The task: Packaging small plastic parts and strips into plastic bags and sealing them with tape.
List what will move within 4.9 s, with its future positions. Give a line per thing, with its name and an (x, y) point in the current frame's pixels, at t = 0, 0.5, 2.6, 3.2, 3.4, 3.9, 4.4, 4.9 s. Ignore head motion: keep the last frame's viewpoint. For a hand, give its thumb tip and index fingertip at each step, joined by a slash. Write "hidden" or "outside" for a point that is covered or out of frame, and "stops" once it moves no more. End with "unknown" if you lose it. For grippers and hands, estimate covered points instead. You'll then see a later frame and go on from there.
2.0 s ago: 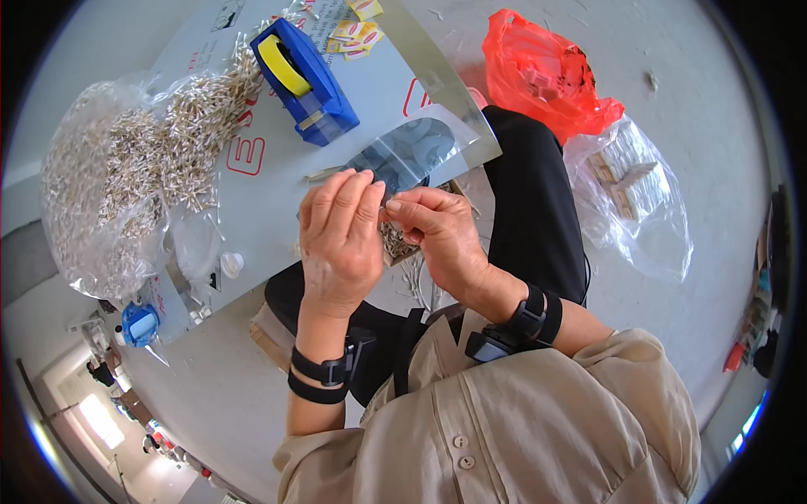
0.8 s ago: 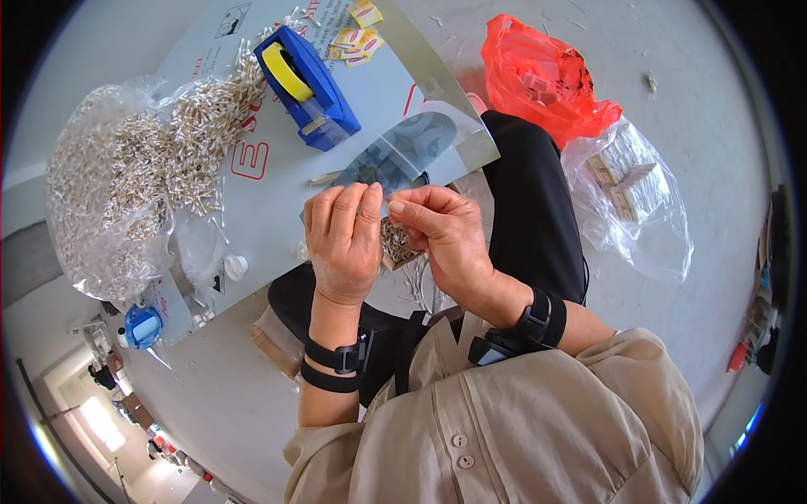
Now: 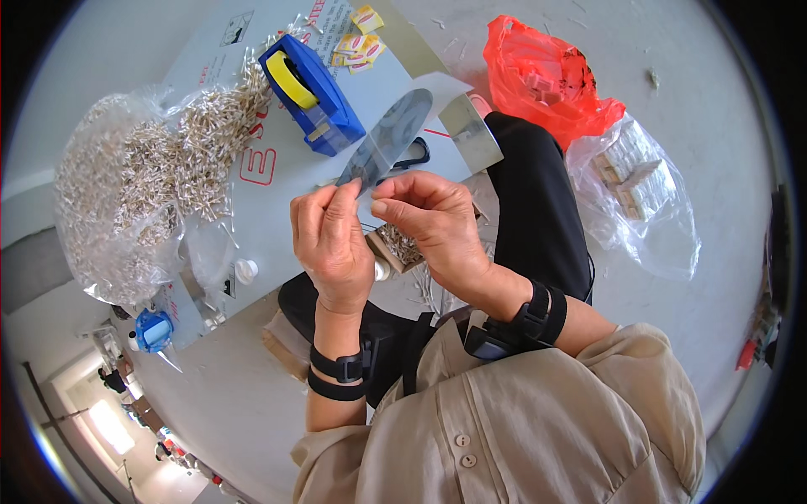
blue tinted film strip in a clear plastic bag: (376, 154) (333, 154) (311, 147) (282, 146) (272, 154) (276, 155) (279, 161) (272, 155)
left hand: (353, 200)/(355, 181) (317, 190)/(317, 175) (299, 189)/(298, 189) (270, 184)/(275, 191) (264, 190)/(272, 194) (269, 191)/(277, 195) (272, 194)/(281, 198) (293, 192)/(288, 202)
right hand: (378, 203)/(381, 200) (341, 179)/(344, 184) (313, 186)/(328, 184) (326, 169)/(331, 152) (317, 170)/(330, 145) (289, 169)/(301, 182) (302, 163)/(300, 180) (307, 177)/(299, 181)

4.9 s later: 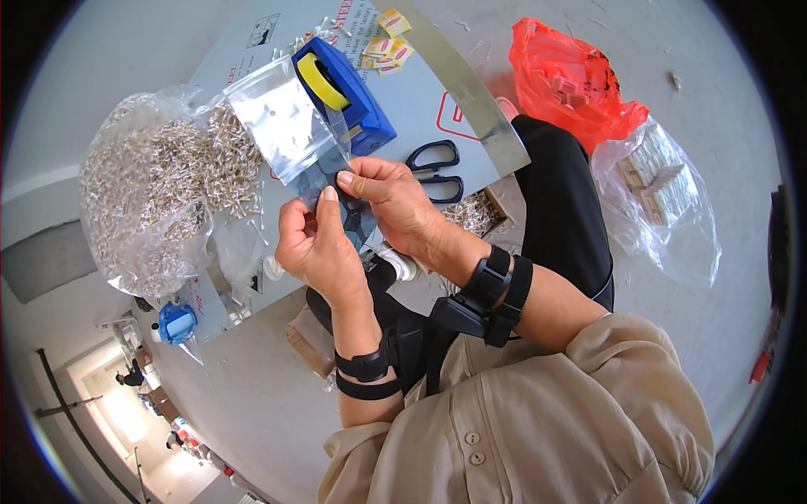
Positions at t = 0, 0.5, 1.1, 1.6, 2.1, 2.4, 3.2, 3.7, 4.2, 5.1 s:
blue tinted film strip in a clear plastic bag: (306, 155) (398, 166) (419, 176) (427, 173) (416, 183) (402, 196) (384, 208) (384, 213) (389, 213) (364, 256)
dark-handled scissors: (416, 173) (416, 173) (416, 173) (416, 173) (416, 173) (410, 173) (483, 133) (467, 146) (451, 147) (432, 181)
left hand: (327, 191)/(322, 201) (374, 200)/(369, 199) (376, 183)/(367, 171) (387, 204)/(379, 229) (403, 197)/(414, 199) (390, 205)/(387, 205) (376, 216)/(372, 221) (378, 219)/(374, 222) (382, 219)/(376, 220) (355, 262)/(349, 264)
right hand: (341, 178)/(333, 181) (393, 201)/(391, 197) (420, 196)/(436, 207) (428, 195)/(444, 205) (429, 209)/(431, 206) (444, 185)/(433, 171) (502, 164)/(493, 136) (491, 158)/(492, 155) (468, 149)/(481, 155) (453, 194)/(460, 174)

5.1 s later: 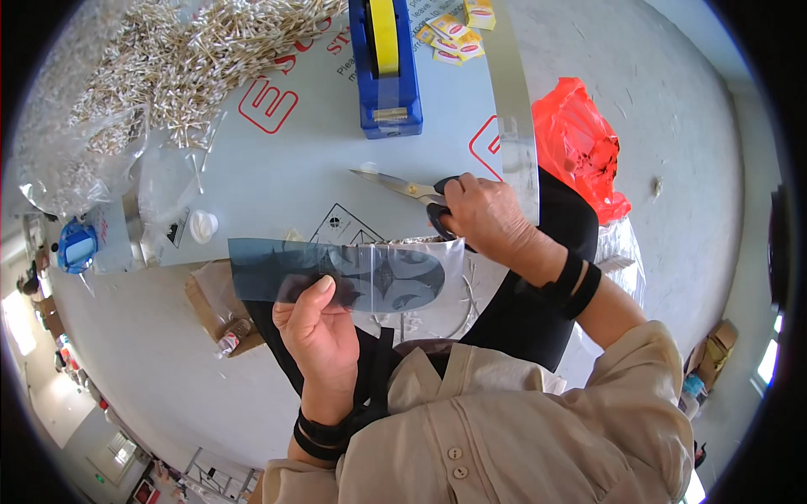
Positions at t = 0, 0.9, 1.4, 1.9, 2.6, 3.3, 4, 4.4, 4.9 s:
blue tinted film strip in a clear plastic bag: (343, 273) (361, 364) (378, 392) (392, 374) (437, 347) (447, 322) (461, 321) stops
left hand: (328, 276)/(322, 278) (370, 376)/(366, 368) (406, 392)/(394, 375) (415, 375)/(392, 340) (416, 352)/(422, 358) (413, 348)/(419, 345) stops
right hand: (443, 219)/(461, 201) (403, 363)/(408, 346) (442, 385)/(435, 380) (457, 380)/(449, 375) (449, 375)/(435, 362) (433, 351)/(429, 350) (435, 359)/(438, 359) (433, 355)/(439, 353) (435, 355)/(442, 353)

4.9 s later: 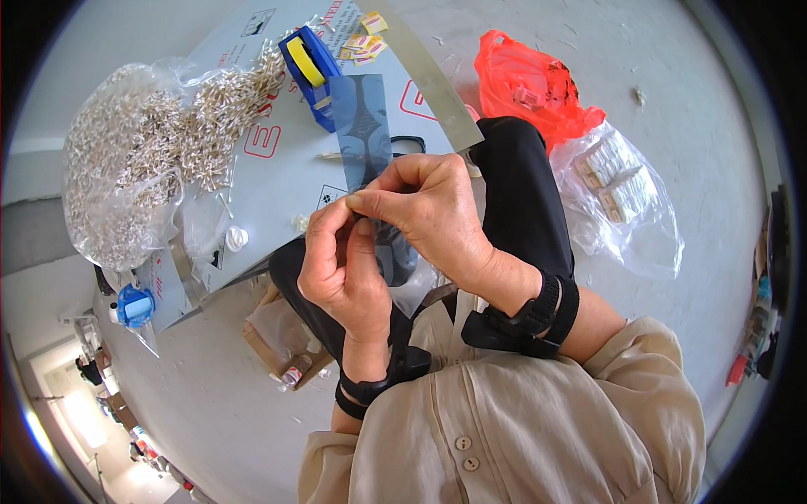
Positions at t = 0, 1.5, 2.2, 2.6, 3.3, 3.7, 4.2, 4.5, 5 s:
blue tinted film strip in a clear plastic bag: (373, 173) (367, 180) (369, 192) (373, 186) (378, 196) (378, 195) (378, 197) (380, 200) (388, 205)
left hand: (360, 219)/(355, 200) (354, 221)/(338, 195) (313, 183)/(343, 222) (363, 195)/(359, 217) (362, 208)/(358, 216) (366, 206)/(364, 213) (371, 204)/(368, 214) (353, 201)/(354, 214) (377, 204)/(366, 217)
right hand: (361, 200)/(376, 207) (391, 171)/(386, 167) (380, 194)/(384, 204) (382, 188)/(394, 202) (389, 190)/(392, 197) (387, 194)/(391, 203) (388, 192)/(387, 198) (395, 186)/(395, 194) (384, 199)/(391, 198)

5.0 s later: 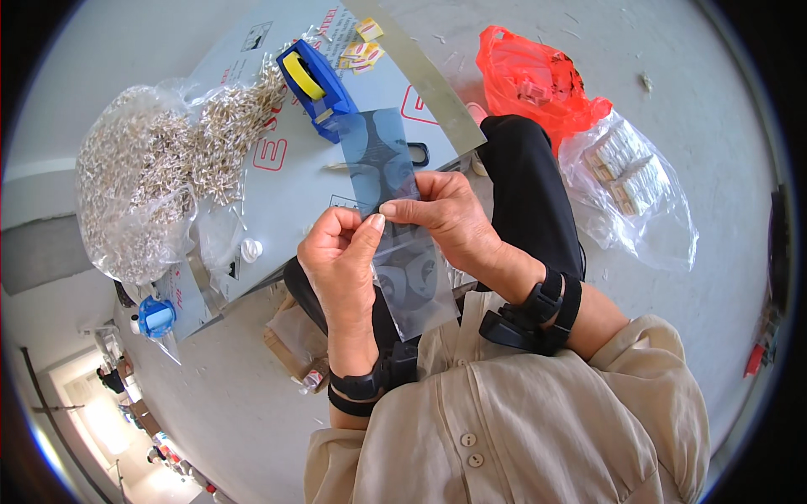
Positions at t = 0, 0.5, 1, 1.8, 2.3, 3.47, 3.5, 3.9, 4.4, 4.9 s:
blue tinted film strip in a clear plastic bag: (390, 217) (381, 212) (379, 209) (381, 214) (389, 215) (386, 202) (387, 201) (392, 194) (394, 199) (400, 187)
left hand: (378, 216)/(368, 231) (382, 215)/(370, 215) (368, 194)/(357, 236) (369, 200)/(356, 241) (320, 204)/(361, 171) (384, 201)/(374, 211) (385, 200)/(376, 211) (389, 206)/(380, 218) (397, 191)/(393, 203) (386, 205)/(387, 208)
right hand: (385, 212)/(392, 210) (392, 229)/(388, 212) (394, 227)/(402, 210) (395, 203)/(415, 217) (400, 199)/(397, 205) (405, 219)/(409, 221) (406, 215)/(412, 216) (412, 204)/(423, 205) (413, 213)/(423, 214) (417, 200)/(434, 205)

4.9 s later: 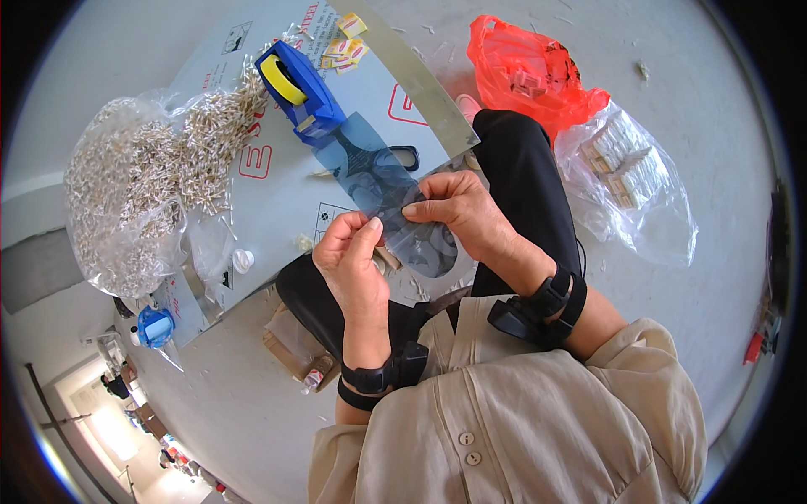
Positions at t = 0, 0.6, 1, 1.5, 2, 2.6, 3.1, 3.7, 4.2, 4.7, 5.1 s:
blue tinted film strip in a clear plastic bag: (388, 199) (397, 202) (399, 204) (399, 206) (387, 204) (391, 213) (396, 214) (393, 203) (393, 205) (386, 209) (385, 207)
right hand: (407, 212)/(425, 217) (401, 208)/(407, 205) (407, 202)/(410, 207) (406, 207)/(413, 214) (410, 202)/(411, 203) (415, 192)/(414, 194) (414, 186)/(419, 197) (413, 191)/(422, 200) (412, 196)/(420, 203) (416, 199)/(416, 201) (426, 200)/(421, 197)

